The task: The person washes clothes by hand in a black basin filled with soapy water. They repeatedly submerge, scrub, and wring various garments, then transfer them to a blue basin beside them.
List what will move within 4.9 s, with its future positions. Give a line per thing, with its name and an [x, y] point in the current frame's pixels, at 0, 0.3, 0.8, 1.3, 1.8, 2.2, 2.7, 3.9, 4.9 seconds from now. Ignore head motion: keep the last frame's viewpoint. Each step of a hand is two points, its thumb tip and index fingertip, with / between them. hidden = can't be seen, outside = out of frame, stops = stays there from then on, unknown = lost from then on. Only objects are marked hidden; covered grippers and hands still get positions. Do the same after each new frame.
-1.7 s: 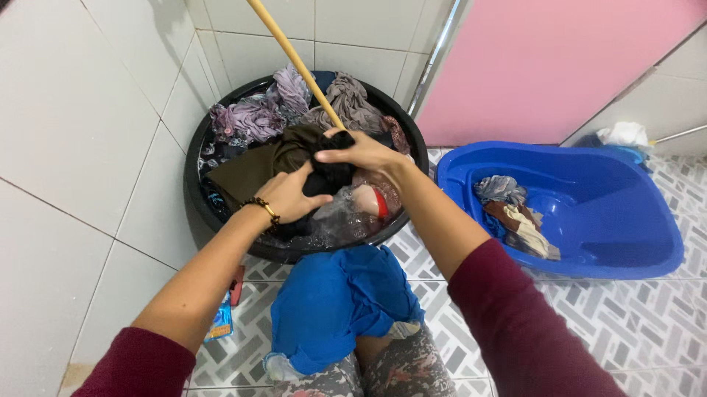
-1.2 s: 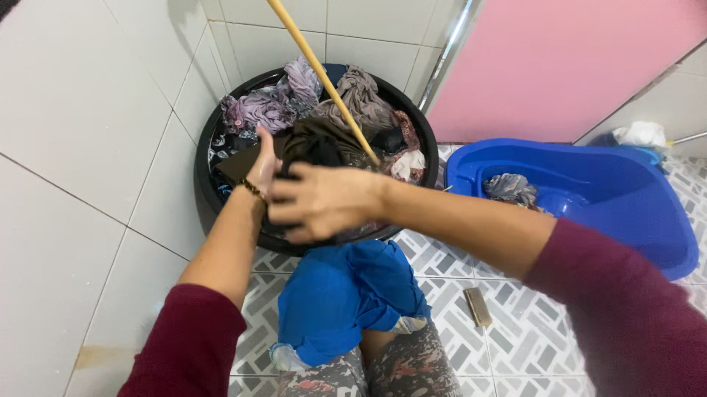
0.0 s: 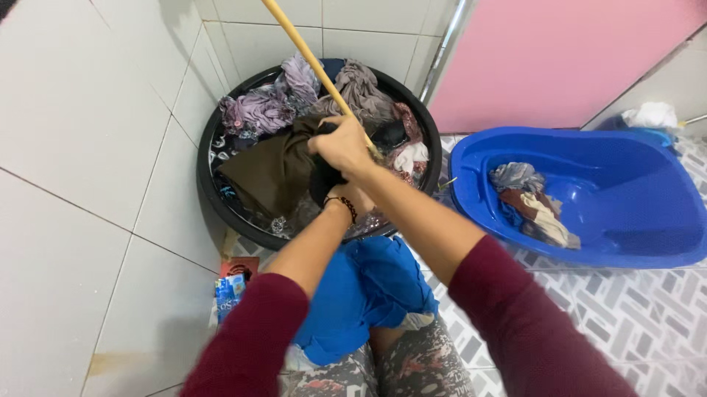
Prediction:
black garment with small white logo: [325, 171] [363, 177] [497, 184] [545, 213] stops
reddish patterned garment with white trim: [410, 149] [410, 149] [410, 149] [410, 149] [401, 166] [387, 174] [321, 177] [337, 181] [324, 144]
left hand: [379, 200]/[381, 191] [350, 213]/[348, 205] [416, 163]/[419, 169] [389, 136]/[407, 152] [333, 175]/[345, 185] [305, 177]/[303, 175] [227, 131]/[226, 128] [275, 150]/[248, 143] [225, 95]/[231, 85]
right hand: [316, 145]/[324, 135] [358, 159]/[368, 158] [577, 175]/[560, 175] [461, 163]/[462, 155] [369, 198]/[373, 193] [325, 195]/[336, 182] [346, 223]/[348, 201] [381, 124]/[378, 129] [382, 115]/[384, 111]

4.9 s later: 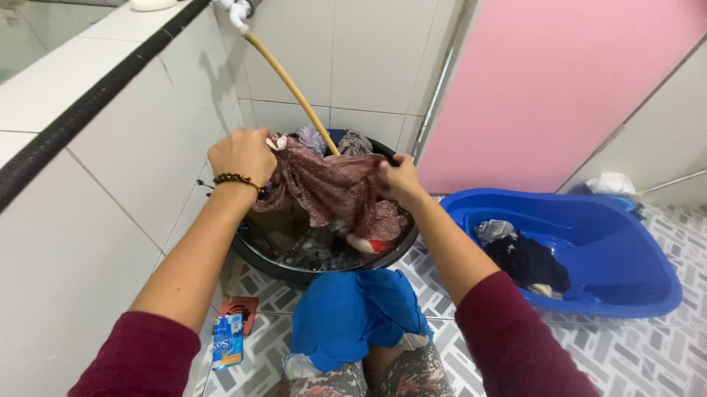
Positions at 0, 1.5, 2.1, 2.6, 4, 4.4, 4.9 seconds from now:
reddish patterned garment with white trim: [331, 187] [341, 224] [369, 149] [356, 224] [359, 238] [350, 254] [365, 169]
left hand: [263, 145]/[268, 139] [304, 168]/[311, 172] [320, 97]/[316, 85] [327, 188]/[324, 174] [343, 237]/[340, 230] [345, 267]/[341, 262] [319, 159]/[306, 119]
right hand: [378, 168]/[380, 165] [378, 211]/[380, 216] [420, 34]/[398, 45] [382, 188]/[372, 182] [389, 245]/[375, 213] [374, 267]/[366, 240] [422, 142]/[425, 85]

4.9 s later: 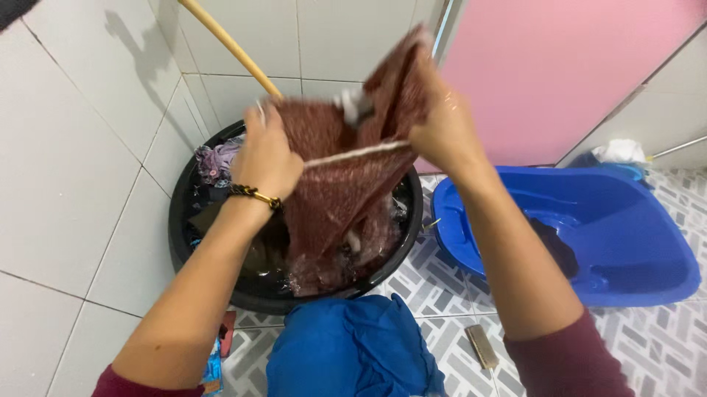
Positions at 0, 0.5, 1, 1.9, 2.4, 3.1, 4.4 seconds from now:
reddish patterned garment with white trim: [345, 176] [340, 240] [333, 258] [335, 151] [357, 219] [329, 248] [314, 204]
left hand: [288, 161]/[268, 111] [331, 261]/[334, 231] [338, 257]/[335, 234] [282, 48]/[295, 52] [217, 227]/[225, 223] [271, 231]/[311, 265] [309, 189]/[325, 183]
right hand: [416, 131]/[416, 56] [376, 270]/[350, 221] [369, 262]/[360, 253] [332, 206]/[356, 163] [346, 173]/[336, 132] [318, 230]/[285, 224] [341, 192]/[321, 183]

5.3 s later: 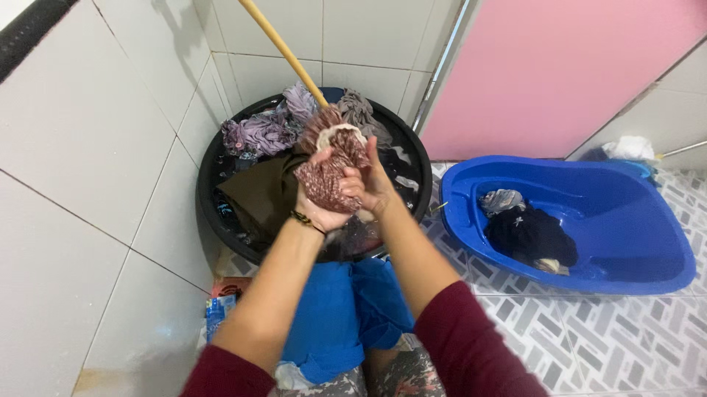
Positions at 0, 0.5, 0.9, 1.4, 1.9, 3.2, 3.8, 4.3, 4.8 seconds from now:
reddish patterned garment with white trim: [331, 163] [331, 207] [376, 210] [509, 233] stops
black garment with white lining: [395, 168] [395, 168] [395, 168] [395, 168] [382, 184] [308, 164] [325, 187] [350, 216] [332, 245]
left hand: [325, 149]/[351, 154] [349, 206]/[342, 205] [378, 217]/[371, 204] [366, 165]/[365, 161] [319, 197]/[320, 192] [261, 120]/[253, 105] [284, 140]/[288, 124] [315, 226]/[331, 193] [322, 265]/[319, 248]
right hand: [361, 126]/[343, 112] [326, 175]/[331, 172] [387, 177]/[399, 175] [461, 187]/[470, 166] [371, 224]/[367, 214] [385, 128]/[382, 120] [359, 145]/[362, 131] [378, 223]/[367, 188] [355, 253]/[346, 232]

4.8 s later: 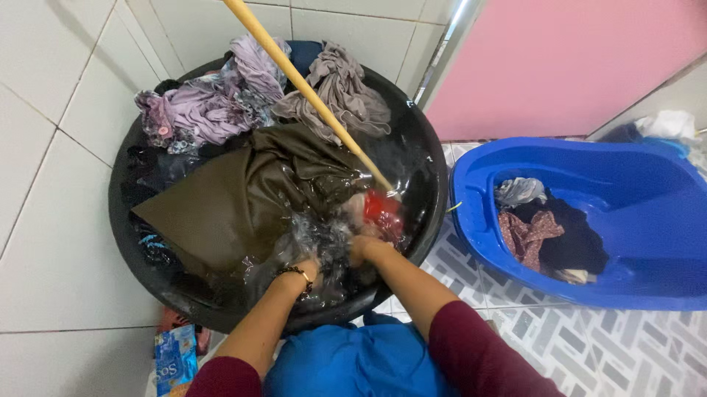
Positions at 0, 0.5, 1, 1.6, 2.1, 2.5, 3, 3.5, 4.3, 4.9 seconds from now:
black garment with white lining: [329, 256] [350, 189] [344, 240] [350, 202] [390, 204] [337, 249] [358, 192] [350, 137] [322, 210] [346, 174]
left hand: [319, 276]/[314, 254] [304, 176]/[316, 140] [324, 271]/[328, 225] [316, 150]/[330, 124] [404, 39]/[395, 19] [303, 188]/[290, 166] [360, 234]/[300, 156] [330, 132]/[311, 93] [295, 133]/[328, 138] [359, 184]/[340, 179]
right hand: [357, 262]/[346, 235] [396, 169]/[375, 122] [367, 256]/[359, 223] [391, 157]/[377, 118] [393, 42]/[411, 5] [347, 263]/[340, 246] [373, 126]/[372, 90] [450, 132]/[470, 49] [335, 213]/[324, 162] [342, 142]/[343, 126]

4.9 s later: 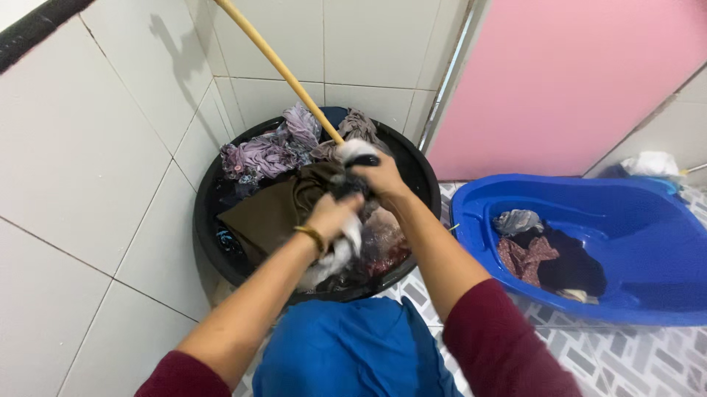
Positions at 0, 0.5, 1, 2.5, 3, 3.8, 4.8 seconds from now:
black garment with white lining: [352, 190] [341, 185] [332, 183] [513, 186] [513, 243] stops
black garment with blue print: [225, 238] [225, 238] [225, 238] [225, 238] [235, 238] [242, 172] [360, 195]
left hand: [362, 198]/[348, 197] [309, 158]/[344, 175] [337, 165]/[343, 154] [328, 226]/[331, 221] [254, 241]/[229, 241] [260, 169]/[254, 173] [345, 183]/[353, 179]
right hand: [350, 170]/[351, 160] [349, 159]/[347, 147] [338, 202]/[328, 190] [450, 182]/[453, 144] [294, 278]/[280, 251] [275, 239]/[290, 203] [373, 214]/[383, 185]

